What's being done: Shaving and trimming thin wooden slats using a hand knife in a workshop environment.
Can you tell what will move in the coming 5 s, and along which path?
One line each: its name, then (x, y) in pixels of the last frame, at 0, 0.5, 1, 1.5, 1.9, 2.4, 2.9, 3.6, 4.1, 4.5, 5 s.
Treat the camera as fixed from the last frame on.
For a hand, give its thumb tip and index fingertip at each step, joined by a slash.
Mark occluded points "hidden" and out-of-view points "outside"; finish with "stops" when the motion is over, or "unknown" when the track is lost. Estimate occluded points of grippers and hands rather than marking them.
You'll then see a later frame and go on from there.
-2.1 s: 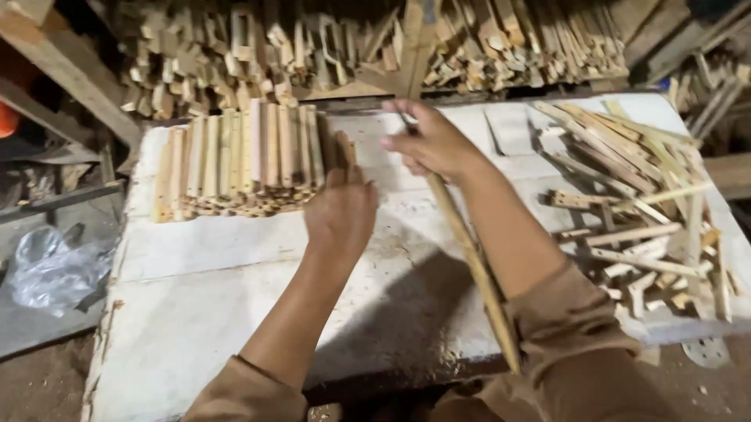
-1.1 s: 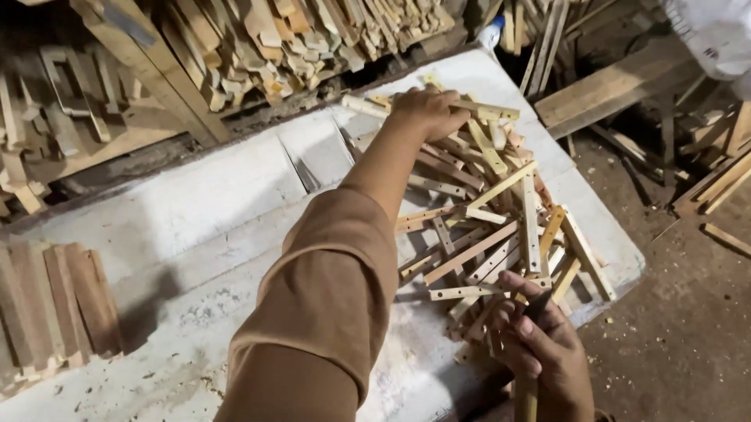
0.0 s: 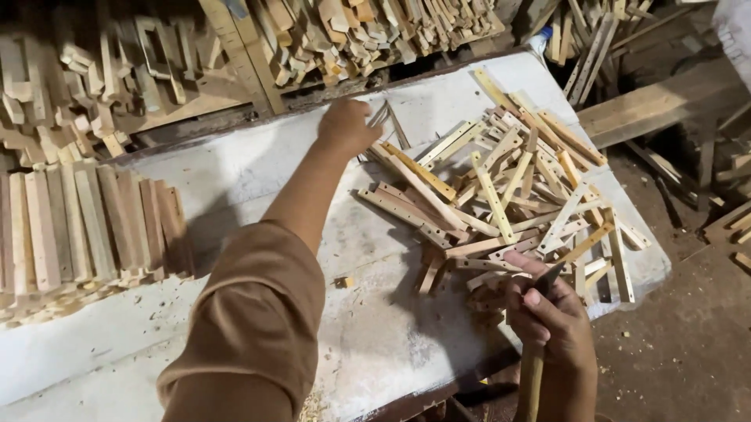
knife with long wooden handle: (533, 358) (530, 391) outside outside outside outside outside outside outside outside outside
pale wooden slat with holes: hidden (395, 187) (317, 421) outside outside outside outside outside outside outside outside
left hand: (383, 129)/(373, 130) (378, 184)/(386, 197) outside/(303, 421) outside outside outside outside outside outside outside outside
right hand: (526, 297)/(508, 256) (534, 317)/(506, 276) (328, 400)/(316, 360) outside outside outside outside outside outside outside outside

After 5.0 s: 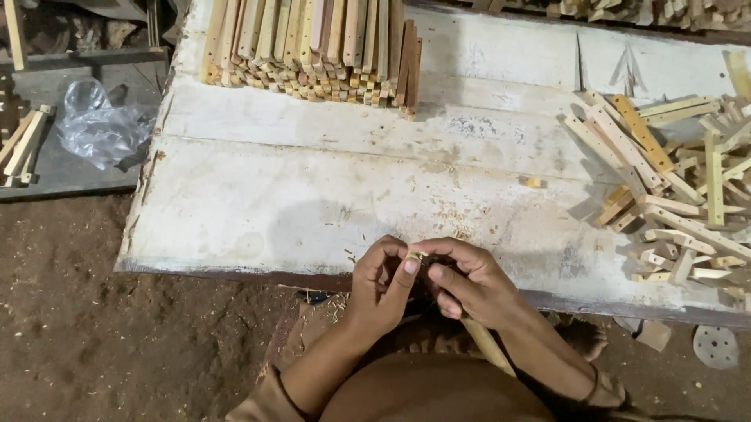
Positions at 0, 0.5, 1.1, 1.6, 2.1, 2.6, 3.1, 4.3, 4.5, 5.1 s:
knife with long wooden handle: (473, 325) (476, 323) (479, 315) (493, 303) (490, 309) (483, 322) (489, 326) (477, 331) (480, 333) (496, 320)
pale wooden slat with holes: (413, 260) (411, 253) (408, 263) (405, 258) (436, 248) (428, 250) (425, 252) (419, 259) (420, 262) (418, 247)
left hand: (413, 257)/(413, 264) (408, 245)/(419, 260) (411, 257)/(421, 282) (355, 245)/(404, 225) (437, 263)/(436, 241) (427, 254)/(426, 241) (423, 252)/(428, 241) (426, 258)/(415, 256) (427, 261)/(417, 260) (406, 244)/(426, 252)
right hand: (433, 267)/(414, 250) (441, 266)/(422, 236) (443, 251)/(428, 236) (456, 250)/(450, 226) (459, 233)/(446, 216) (448, 264)/(437, 239) (458, 263)/(440, 234) (438, 275)/(424, 247) (443, 277)/(427, 252) (465, 253)/(447, 224)

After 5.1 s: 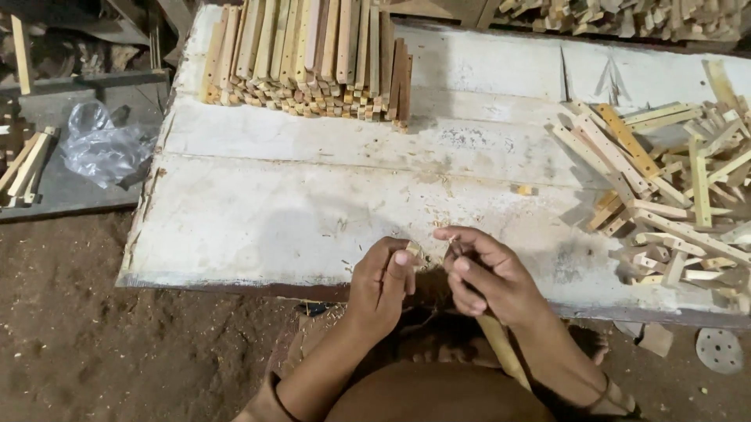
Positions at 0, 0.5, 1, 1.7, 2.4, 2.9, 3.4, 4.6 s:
knife with long wooden handle: (489, 325) (473, 329) (474, 331) (465, 272) (418, 113) (664, 296) (616, 309) (495, 312)
pale wooden slat with holes: (411, 254) (414, 259) (415, 261) (385, 194) (344, 18) hidden hidden hidden
cream wooden slat with holes: (581, 150) (581, 150) (581, 150) (581, 150) (581, 150) (590, 155) (570, 165) (438, 233)
left hand: (399, 252)/(419, 260) (416, 255)/(416, 267) (416, 260)/(417, 272) (380, 162)/(382, 163) (361, 41)/(343, 4) (588, 174)/(599, 159) (599, 162)/(586, 167) (433, 240)/(436, 214)
right hand: (457, 260)/(439, 232) (434, 275)/(419, 251) (439, 277)/(423, 252) (404, 221)/(416, 157) (361, 21)/outside (673, 217)/(662, 180) (666, 225)/(608, 199) (464, 242)/(447, 220)

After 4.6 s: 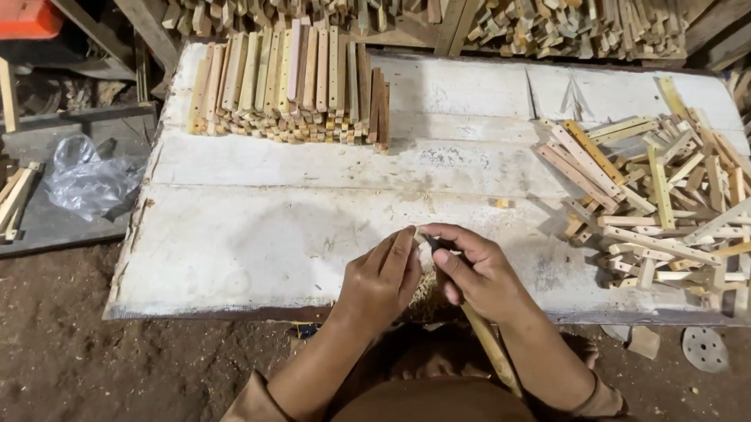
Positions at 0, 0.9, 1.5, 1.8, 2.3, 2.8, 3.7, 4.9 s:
knife with long wooden handle: (476, 319) (465, 326) (455, 333) (456, 333) (471, 323) (453, 334) (479, 312) (467, 326)
cream wooden slat with holes: (417, 246) (402, 270) (393, 260) (393, 261) (388, 258) (392, 260) (395, 253) (414, 262)
left hand: (413, 252)/(414, 229) (410, 266)/(408, 268) (393, 259)/(398, 274) (392, 261)/(400, 275) (378, 257)/(398, 252) (392, 263)/(401, 267) (373, 251)/(365, 231) (410, 274)/(414, 246)
right hand: (443, 254)/(426, 234) (430, 262)/(415, 245) (414, 277)/(399, 248) (418, 274)/(400, 251) (443, 260)/(427, 231) (417, 282)/(403, 254) (456, 246)/(438, 238) (438, 267)/(427, 252)

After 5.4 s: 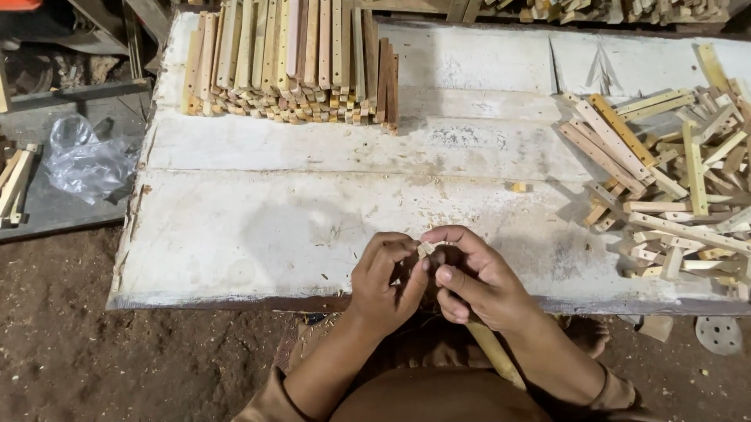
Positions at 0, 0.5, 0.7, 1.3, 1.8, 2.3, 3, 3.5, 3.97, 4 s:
knife with long wooden handle: (479, 329) (490, 315) (483, 326) (475, 328) (490, 320) (472, 326) (470, 325) (478, 316) (469, 328) (469, 329)
cream wooden slat with holes: (424, 254) (425, 267) (408, 245) (414, 254) (410, 249) (409, 255) (408, 254) (396, 253) stops
left hand: (424, 256)/(412, 255) (429, 270)/(421, 263) (409, 247)/(416, 243) (417, 259)/(414, 263) (396, 252)/(419, 253) (414, 255)/(417, 259) (404, 256)/(408, 256) (390, 251)/(413, 253) (396, 261)/(415, 271) (396, 261)/(414, 276)
right hand: (439, 271)/(424, 237) (456, 239)/(441, 222) (452, 265)/(433, 235) (438, 267)/(420, 250) (464, 252)/(448, 225) (433, 271)/(415, 246) (433, 270)/(414, 244) (449, 253)/(434, 227) (432, 272)/(414, 243) (429, 274)/(411, 244)

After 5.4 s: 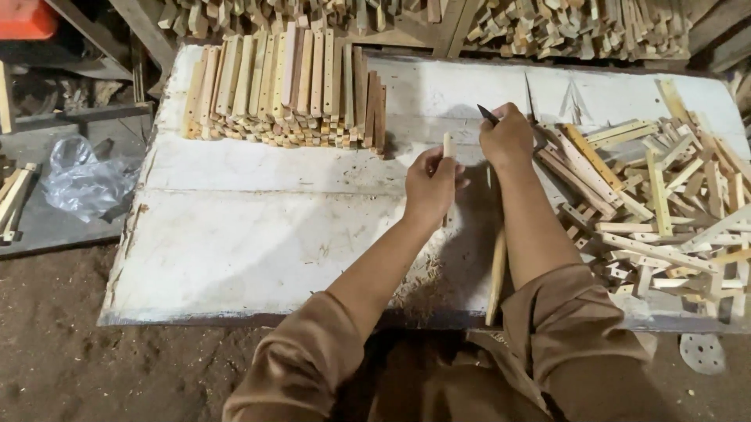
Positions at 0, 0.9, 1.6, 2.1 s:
knife with long wooden handle: (499, 223) (484, 197) stops
cream wooden slat with holes: (446, 173) (394, 108) (330, 61) (352, 85)
left hand: (448, 162)/(445, 153) (379, 140)/(349, 108) (349, 114)/(332, 84) (435, 218)/(415, 176)
right hand: (487, 121)/(495, 117) (393, 79)/(400, 78) (318, 37)/(333, 28) (429, 120)/(438, 105)

